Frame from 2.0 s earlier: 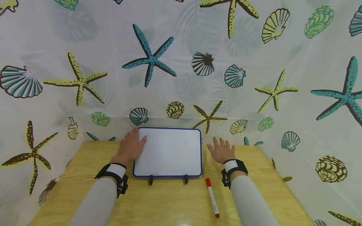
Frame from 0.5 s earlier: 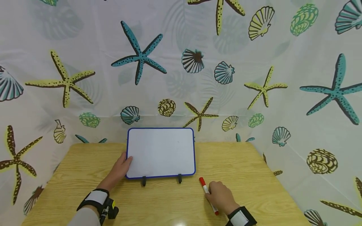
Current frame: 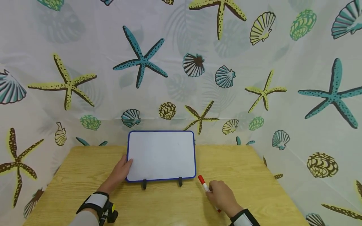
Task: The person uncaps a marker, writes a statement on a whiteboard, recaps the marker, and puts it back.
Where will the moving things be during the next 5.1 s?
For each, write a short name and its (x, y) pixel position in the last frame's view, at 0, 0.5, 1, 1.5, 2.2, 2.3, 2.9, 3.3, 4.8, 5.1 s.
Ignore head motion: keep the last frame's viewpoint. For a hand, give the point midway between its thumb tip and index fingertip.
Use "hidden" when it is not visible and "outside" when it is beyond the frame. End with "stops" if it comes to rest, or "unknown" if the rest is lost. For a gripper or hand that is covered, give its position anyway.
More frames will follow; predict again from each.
white marker with red end: (210, 195) (199, 177) (187, 174) (182, 181) (173, 173) (171, 169) (186, 169) (187, 173) (234, 155) (228, 156)
red marker cap: (201, 180) (189, 163) (174, 163) (165, 175) (156, 174) (153, 172) (166, 175) (165, 181) (129, 185) (122, 184)
left hand: (135, 154) (133, 152) (148, 154) (168, 171) (159, 170) (156, 168) (168, 171) (171, 179) (134, 185) (129, 182)
right hand: (207, 189) (197, 174) (183, 172) (178, 179) (191, 174) (191, 171) (175, 168) (175, 173) (224, 152) (218, 153)

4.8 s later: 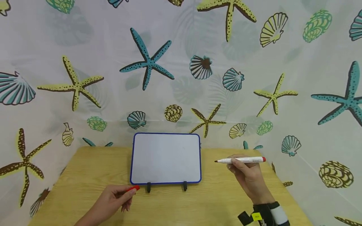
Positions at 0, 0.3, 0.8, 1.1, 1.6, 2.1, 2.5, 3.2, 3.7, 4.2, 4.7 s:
white marker with red end: (242, 160) (236, 161) (226, 161) (224, 163) (222, 163) (222, 164) (221, 163) (208, 160) (194, 156) (168, 150) (150, 146)
red marker cap: (134, 188) (127, 187) (112, 184) (107, 184) (108, 184) (107, 185) (108, 185) (108, 188) hidden hidden hidden
left hand: (140, 188) (134, 185) (120, 182) (116, 183) (115, 183) (113, 183) (113, 182) (133, 155) (137, 152) stops
right hand: (232, 157) (225, 157) (216, 158) (214, 160) (212, 161) (211, 161) (211, 161) (198, 158) (184, 154) (159, 148) (142, 144)

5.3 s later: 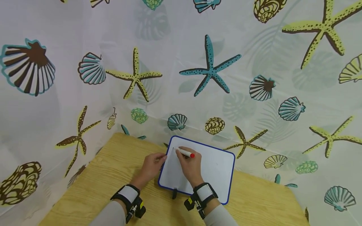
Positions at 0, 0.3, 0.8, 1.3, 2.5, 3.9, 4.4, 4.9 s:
white marker with red end: (184, 152) (184, 152) (181, 161) (183, 160) (183, 157) (189, 156) (187, 159) (186, 161)
right hand: (178, 148) (178, 148) (174, 158) (175, 156) (177, 153) (182, 151) (180, 157) (180, 160)

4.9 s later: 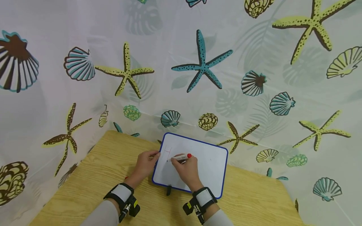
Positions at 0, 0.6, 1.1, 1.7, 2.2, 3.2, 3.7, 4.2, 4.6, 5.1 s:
white marker with red end: (180, 158) (185, 154) (183, 155) (184, 155) (186, 154) (184, 157) (187, 156) (192, 152) (191, 151) (189, 155)
right hand: (173, 157) (178, 152) (177, 152) (178, 153) (180, 151) (178, 155) (180, 154) (185, 150) (185, 148) (182, 152)

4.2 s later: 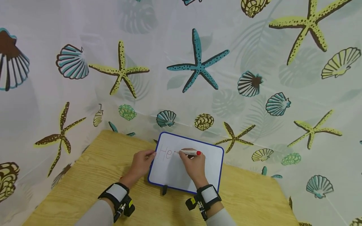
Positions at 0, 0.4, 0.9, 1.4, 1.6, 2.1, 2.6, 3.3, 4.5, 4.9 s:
white marker with red end: (188, 152) (187, 152) (185, 155) (183, 159) (185, 157) (189, 153) (188, 151) (186, 159) (192, 156) (191, 156)
right hand: (181, 150) (181, 148) (178, 153) (177, 158) (179, 157) (182, 151) (181, 148) (180, 158) (185, 153) (184, 154)

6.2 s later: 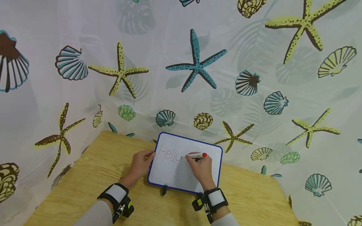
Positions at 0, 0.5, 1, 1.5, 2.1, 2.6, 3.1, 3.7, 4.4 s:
white marker with red end: (195, 156) (192, 153) (191, 153) (197, 153) (203, 155) (205, 157) (204, 159) stops
right hand: (187, 154) (186, 151) (184, 151) (190, 150) (196, 152) (197, 154) (196, 154) (197, 158) (197, 158)

